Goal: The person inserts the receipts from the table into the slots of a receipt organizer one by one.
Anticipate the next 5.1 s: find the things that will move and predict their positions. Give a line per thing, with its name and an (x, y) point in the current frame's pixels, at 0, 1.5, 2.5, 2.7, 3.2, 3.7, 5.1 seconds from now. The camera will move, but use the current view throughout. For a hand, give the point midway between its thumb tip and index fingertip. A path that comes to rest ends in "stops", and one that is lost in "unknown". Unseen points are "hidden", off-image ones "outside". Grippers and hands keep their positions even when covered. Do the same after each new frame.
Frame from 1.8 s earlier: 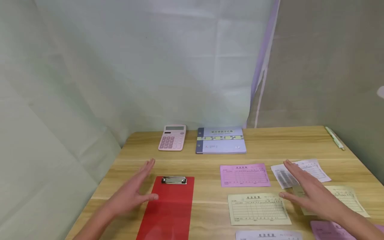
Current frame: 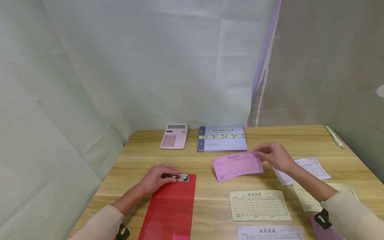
pink receipt: (238, 166) (193, 198) (175, 196) (175, 196) (174, 190) stops
right hand: (248, 154) (200, 182) (185, 183) (186, 183) (186, 182) (184, 181) (186, 179)

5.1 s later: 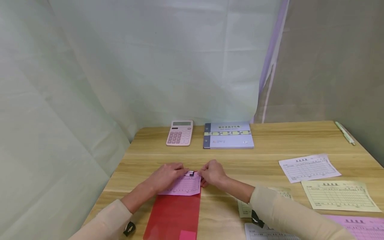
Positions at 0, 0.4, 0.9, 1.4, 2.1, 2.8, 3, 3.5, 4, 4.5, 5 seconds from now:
yellow receipt: (247, 209) (247, 209) (247, 209) (247, 209) (247, 209) (247, 209) (247, 209) (271, 202) (269, 201) (258, 184) (245, 186)
right hand: (192, 175) (192, 175) (192, 175) (192, 175) (214, 157) (256, 170) (265, 176) (273, 190) (274, 189) (264, 174) (249, 174)

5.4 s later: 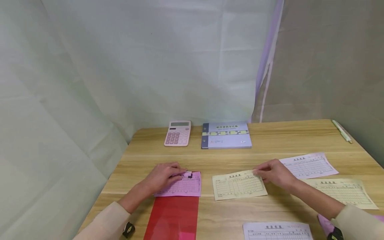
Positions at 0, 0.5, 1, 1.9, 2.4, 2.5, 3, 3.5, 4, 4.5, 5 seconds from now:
yellow receipt: (239, 185) (226, 183) (199, 190) (180, 193) (179, 190) (179, 190) (179, 188) (180, 185) stops
right hand: (247, 174) (233, 167) (205, 174) (191, 179) (191, 179) (191, 179) (191, 178) (191, 179) (191, 180) (191, 180) (193, 174)

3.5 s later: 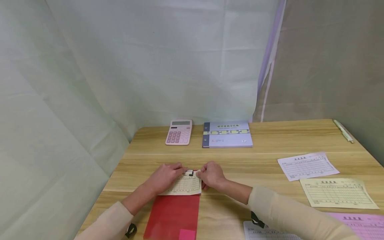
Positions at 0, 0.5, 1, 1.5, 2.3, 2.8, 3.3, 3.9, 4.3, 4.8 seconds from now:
right hand: (192, 177) (192, 178) (192, 178) (194, 173) (191, 177) (191, 176) (194, 178) (227, 151) (255, 149) (288, 149)

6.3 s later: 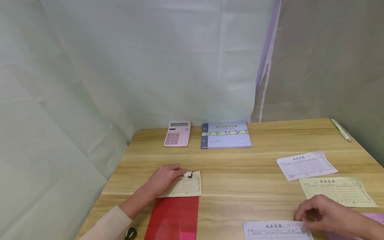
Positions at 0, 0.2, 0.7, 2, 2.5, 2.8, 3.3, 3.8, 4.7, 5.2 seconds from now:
white receipt: (277, 231) (279, 228) (258, 204) (241, 188) (217, 181) (202, 189) (197, 192) (183, 191) (181, 192) (179, 186)
right hand: (294, 226) (291, 215) (267, 184) (247, 171) (225, 166) (208, 171) (204, 174) (192, 176) stops

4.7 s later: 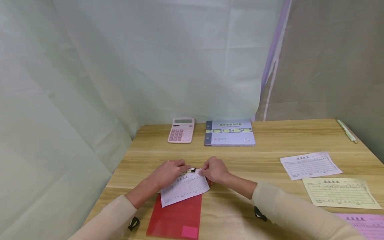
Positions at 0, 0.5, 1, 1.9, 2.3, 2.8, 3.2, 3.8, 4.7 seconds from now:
right hand: (195, 175) (195, 174) (193, 174) (195, 167) (194, 171) (195, 177) (194, 177) (203, 161) (298, 140)

